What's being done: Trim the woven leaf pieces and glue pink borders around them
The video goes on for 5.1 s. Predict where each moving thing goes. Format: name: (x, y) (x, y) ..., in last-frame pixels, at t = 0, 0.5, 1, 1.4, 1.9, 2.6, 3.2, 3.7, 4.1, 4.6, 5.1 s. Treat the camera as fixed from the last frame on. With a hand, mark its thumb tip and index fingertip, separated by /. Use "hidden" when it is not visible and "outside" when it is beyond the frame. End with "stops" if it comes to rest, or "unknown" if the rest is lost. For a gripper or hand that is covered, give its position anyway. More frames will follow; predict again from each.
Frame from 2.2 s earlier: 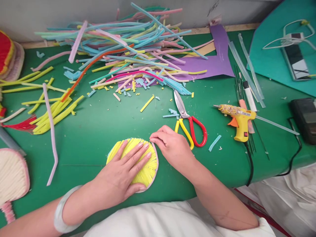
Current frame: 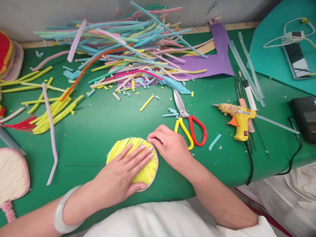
yellow and blue woven leaf: (134, 165) (134, 164) (134, 164) (134, 165) (135, 166) (132, 168) (134, 167) (134, 168) (133, 173) (135, 168) (135, 167)
left hand: (147, 186)/(155, 156) (147, 185)/(155, 156) (147, 185)/(155, 156) (147, 185)/(154, 156) (144, 179)/(155, 157) (139, 178)/(155, 159) (143, 180)/(154, 158) (142, 181)/(155, 161) (141, 177)/(150, 161) (138, 174)/(149, 164) (141, 177)/(149, 162)
right hand: (151, 138)/(148, 143) (150, 138)/(148, 142) (150, 138)/(148, 142) (150, 139)/(148, 142) (150, 139)/(148, 140) (149, 139)/(148, 140) (149, 139)/(148, 140) (150, 135)/(148, 137) (156, 132)/(156, 136) (155, 138)/(156, 143) (153, 142)/(154, 145)

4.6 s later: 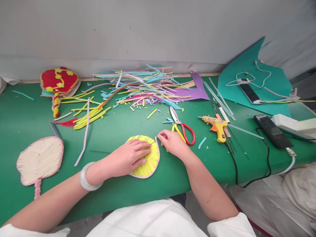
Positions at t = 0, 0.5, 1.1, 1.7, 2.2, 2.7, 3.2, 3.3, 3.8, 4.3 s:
left hand: (145, 159)/(153, 154) (147, 162)/(153, 154) (147, 165)/(153, 152) (150, 175)/(157, 151) (150, 174)/(159, 151) stops

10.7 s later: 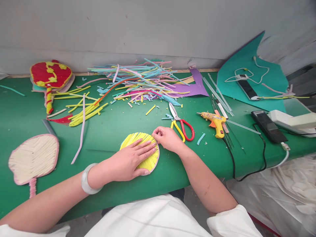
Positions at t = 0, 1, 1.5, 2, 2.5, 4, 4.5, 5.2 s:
right hand: (154, 135)/(154, 138) (154, 135)/(154, 138) (153, 135)/(154, 138) (154, 135)/(154, 138) (154, 135)/(154, 138) (156, 128)/(155, 132) (175, 115)/(172, 123) (174, 114)/(171, 121)

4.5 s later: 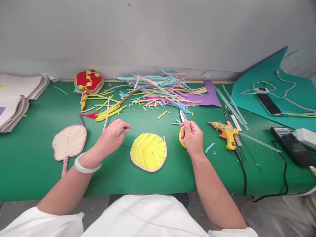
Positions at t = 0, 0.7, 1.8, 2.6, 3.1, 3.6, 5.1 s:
yellow and blue woven leaf: (149, 152) (149, 152) (143, 129) (141, 127) (130, 133) (134, 141) (134, 141)
left hand: (128, 128)/(129, 130) (126, 146)/(126, 148) (138, 155)/(132, 156) (142, 155)/(137, 156) (139, 155)/(133, 159) (150, 170)/(143, 175) (106, 115)/(108, 112)
right hand: (185, 120)/(181, 128) (184, 119)/(181, 126) (186, 118)/(182, 126) (187, 119)/(182, 125) (188, 118)/(182, 126) (188, 119)/(183, 126) (180, 75)/(180, 77)

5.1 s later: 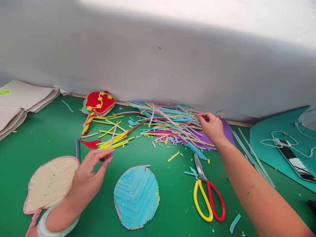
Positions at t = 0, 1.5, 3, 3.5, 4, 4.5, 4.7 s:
long pale pink pipe cleaner: (196, 115) (174, 186) hidden hidden hidden (175, 175) (174, 171)
left hand: (110, 158)/(112, 152) (94, 149)/(96, 145) (142, 223)/(143, 222) (140, 217)/(144, 216) (130, 181)/(135, 173) (141, 177)/(144, 163) (141, 175)/(145, 162)
right hand: (199, 117)/(198, 118) (209, 214)/(207, 210) unknown

